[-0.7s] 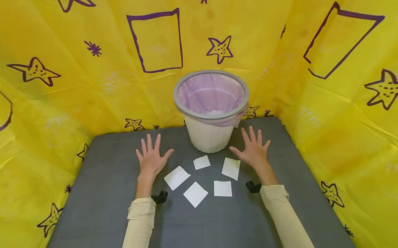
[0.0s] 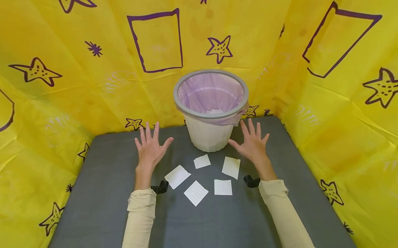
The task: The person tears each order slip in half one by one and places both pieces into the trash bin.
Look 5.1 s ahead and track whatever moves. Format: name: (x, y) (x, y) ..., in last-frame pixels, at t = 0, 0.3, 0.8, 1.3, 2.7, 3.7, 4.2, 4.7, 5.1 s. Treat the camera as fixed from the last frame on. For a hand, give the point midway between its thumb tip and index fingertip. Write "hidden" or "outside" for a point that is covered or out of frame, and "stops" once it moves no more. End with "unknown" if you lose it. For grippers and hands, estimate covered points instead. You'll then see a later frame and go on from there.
white lined paper slip: (177, 177) (177, 177) (177, 177) (177, 177) (172, 178) (179, 170) (191, 149) (199, 155) (197, 153)
right hand: (234, 131) (234, 133) (230, 139) (217, 151) (172, 179) (176, 166) (191, 142) (195, 144) (199, 142)

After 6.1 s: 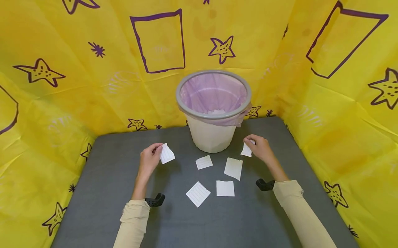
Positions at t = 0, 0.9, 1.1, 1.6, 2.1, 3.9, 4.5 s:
white lined paper slip: (167, 154) (143, 96) (148, 94) (183, 86) hidden hidden hidden
left hand: (159, 146) (140, 92) (144, 87) (180, 76) (202, 69) unknown
right hand: (243, 141) (272, 89) (269, 87) (229, 79) (212, 74) unknown

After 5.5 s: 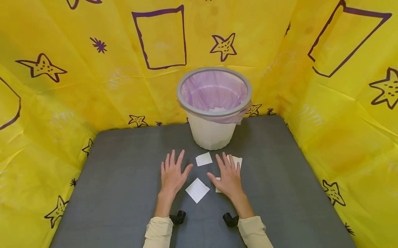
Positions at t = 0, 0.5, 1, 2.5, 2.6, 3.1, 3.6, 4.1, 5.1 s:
white lined paper slip: (197, 190) (197, 190) (196, 190) (199, 160) (199, 156) (200, 149) (202, 143) (188, 146) (154, 138)
left hand: (186, 159) (191, 185) (194, 189) (192, 156) (192, 151) (195, 141) (194, 137) (181, 137) (149, 130)
right hand: (211, 165) (199, 187) (197, 192) (198, 156) (198, 151) (199, 140) (204, 133) (217, 134) (264, 123)

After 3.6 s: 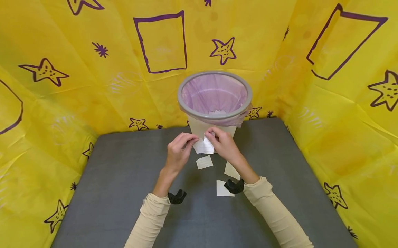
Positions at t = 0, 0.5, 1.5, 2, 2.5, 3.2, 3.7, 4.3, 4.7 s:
white lined paper slip: (203, 145) (188, 148) (155, 141) (152, 115) (157, 80) (208, 100) hidden hidden hidden
left hand: (195, 140) (181, 140) (149, 133) (146, 105) (154, 71) (203, 74) unknown
right hand: (204, 136) (217, 136) (265, 126) (269, 101) (259, 78) (221, 75) (227, 73) (264, 73) (271, 87)

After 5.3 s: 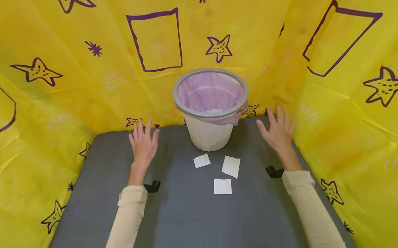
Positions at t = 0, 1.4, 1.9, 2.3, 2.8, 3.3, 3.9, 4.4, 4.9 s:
white lined paper slip: (223, 187) (223, 187) (220, 186) (220, 186) (220, 185) (218, 175) (207, 166) (206, 153) (204, 144)
left hand: (151, 124) (189, 174) (210, 181) (214, 186) (216, 185) (214, 175) (203, 162) (200, 148) (198, 137)
right hand: (261, 115) (230, 170) (219, 185) (220, 187) (219, 186) (216, 180) (210, 162) (205, 149) (204, 137)

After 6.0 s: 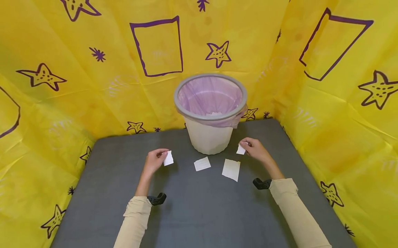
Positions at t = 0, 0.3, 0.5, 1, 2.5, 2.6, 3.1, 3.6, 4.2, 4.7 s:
white lined paper slip: (168, 158) (166, 152) (159, 134) (147, 107) hidden hidden hidden hidden hidden hidden
left hand: (165, 152) (161, 145) (157, 131) (146, 103) (197, 79) (189, 79) (167, 79) (147, 100) (165, 154) (174, 167)
right hand: (238, 146) (245, 139) (251, 123) (262, 94) (215, 79) (224, 77) (249, 74) (262, 100) (245, 147) (233, 160)

